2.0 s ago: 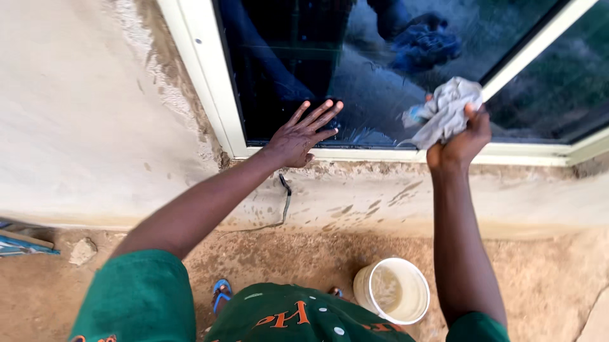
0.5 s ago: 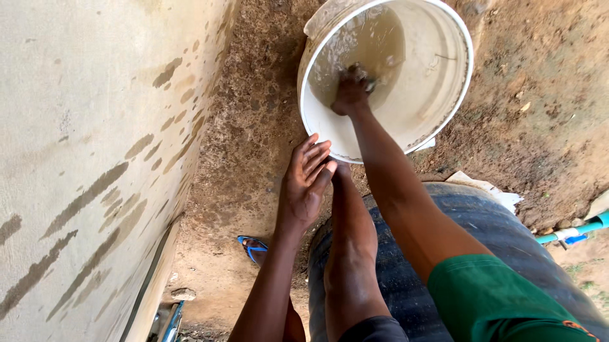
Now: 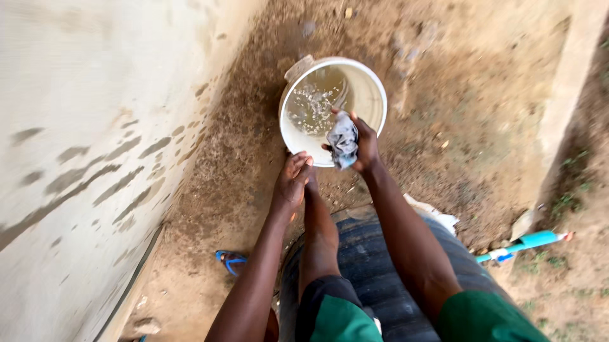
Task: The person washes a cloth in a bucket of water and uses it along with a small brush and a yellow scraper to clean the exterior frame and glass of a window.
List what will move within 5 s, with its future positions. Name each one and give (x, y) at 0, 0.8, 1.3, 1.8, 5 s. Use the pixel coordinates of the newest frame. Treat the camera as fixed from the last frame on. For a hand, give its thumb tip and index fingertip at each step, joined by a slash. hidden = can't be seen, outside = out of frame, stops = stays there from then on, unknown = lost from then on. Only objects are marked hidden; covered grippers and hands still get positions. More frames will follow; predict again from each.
light grey cloth: (343, 141) outside hidden hidden hidden
left hand: (310, 162)/(307, 153) outside unknown

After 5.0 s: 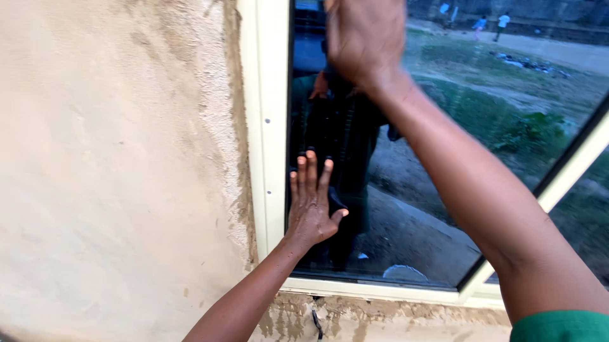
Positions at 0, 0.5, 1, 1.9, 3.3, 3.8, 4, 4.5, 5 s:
light grey cloth: hidden hidden (463, 245) (428, 297) (414, 284) (391, 296) (381, 292) (386, 295) (378, 289)
left hand: (346, 211)/(326, 161) (353, 215)/(332, 166) (415, 286)/(405, 250) (409, 262)/(407, 270) (376, 274)/(371, 250) (405, 292)/(400, 258) (380, 279)/(374, 252) (363, 274)/(362, 259) (333, 287)/(341, 283)
right hand: (322, 34)/(312, 4) (514, 47)/(564, 19) (454, 240)/(469, 231) (446, 309)/(437, 291) (475, 284)/(477, 281) (412, 305)/(415, 294) (449, 292)/(443, 295) (445, 291)/(440, 292) (452, 299)/(424, 294)

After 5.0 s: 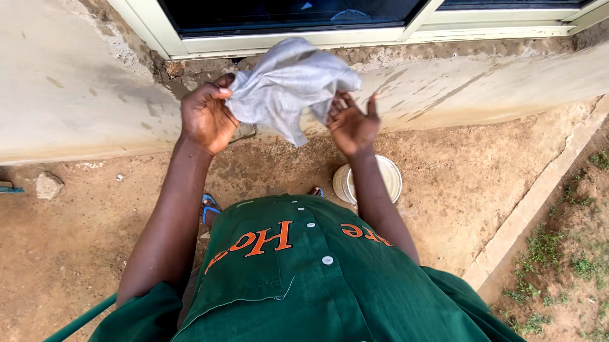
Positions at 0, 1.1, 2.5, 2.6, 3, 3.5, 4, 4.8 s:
light grey cloth: (290, 87) (336, 103) (319, 127) (321, 129) (320, 113) (239, 119) (251, 110) (233, 73)
left hand: (224, 91)/(235, 84) (303, 118)/(309, 113) (273, 126)/(276, 131) (269, 127)/(265, 122) (255, 102)/(252, 86) (260, 101)/(265, 86) (230, 95)/(230, 61) (210, 10)/outside
right hand: (377, 90)/(348, 88) (370, 98)/(371, 72) (379, 100)/(380, 87) (378, 104)/(381, 91) (383, 112)/(388, 97) (256, 136)/(261, 107) (279, 123)/(282, 114) (260, 77)/(265, 76)

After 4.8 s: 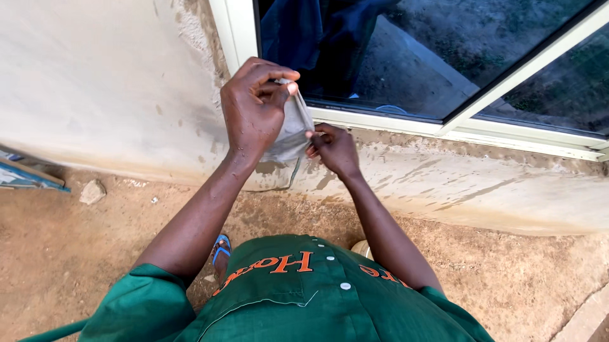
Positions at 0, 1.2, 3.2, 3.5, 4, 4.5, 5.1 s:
light grey cloth: (290, 128) outside hidden outside outside (586, 0) outside
left hand: (293, 86)/(296, 77) outside outside outside (400, 60)/(401, 65) (333, 48)/(340, 46) (309, 75)/(308, 69)

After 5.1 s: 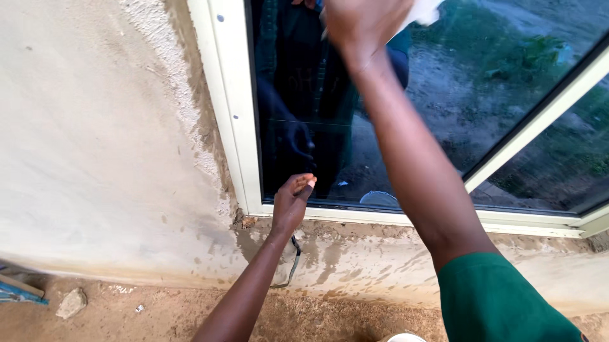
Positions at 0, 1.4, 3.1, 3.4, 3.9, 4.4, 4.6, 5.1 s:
light grey cloth: (404, 11) (435, 107) (568, 86) (498, 159) outside (562, 87) (506, 136) (428, 191)
left hand: (313, 183)/(312, 176) (363, 204)/(365, 206) (417, 236)/(420, 230) (474, 226)/(471, 220) outside (520, 180)/(510, 157) (466, 196)/(456, 180) (380, 225)/(375, 218)
right hand: outside (428, 89)/(466, 71) (594, 79)/outside (520, 140)/(550, 150) outside unknown

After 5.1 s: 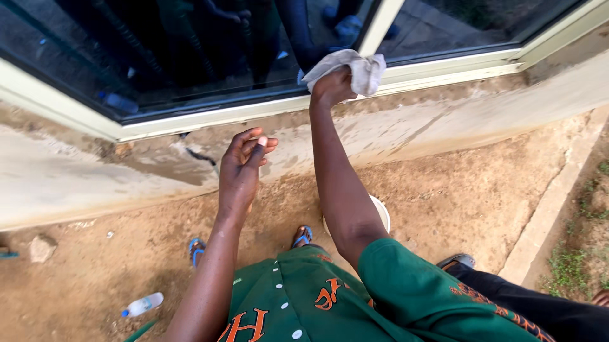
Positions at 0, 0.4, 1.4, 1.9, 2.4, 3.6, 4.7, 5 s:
light grey cloth: (347, 70) (301, 92) (267, 155) (253, 72) outside hidden hidden hidden
left hand: (263, 141)/(262, 132) (197, 167)/(200, 157) (252, 162)/(244, 148) (201, 152)/(200, 138) (125, 161)/(131, 151) outside unknown
right hand: (352, 63)/(362, 62) (293, 98)/(304, 90) (282, 154)/(300, 144) (286, 75)/(271, 55) outside unknown

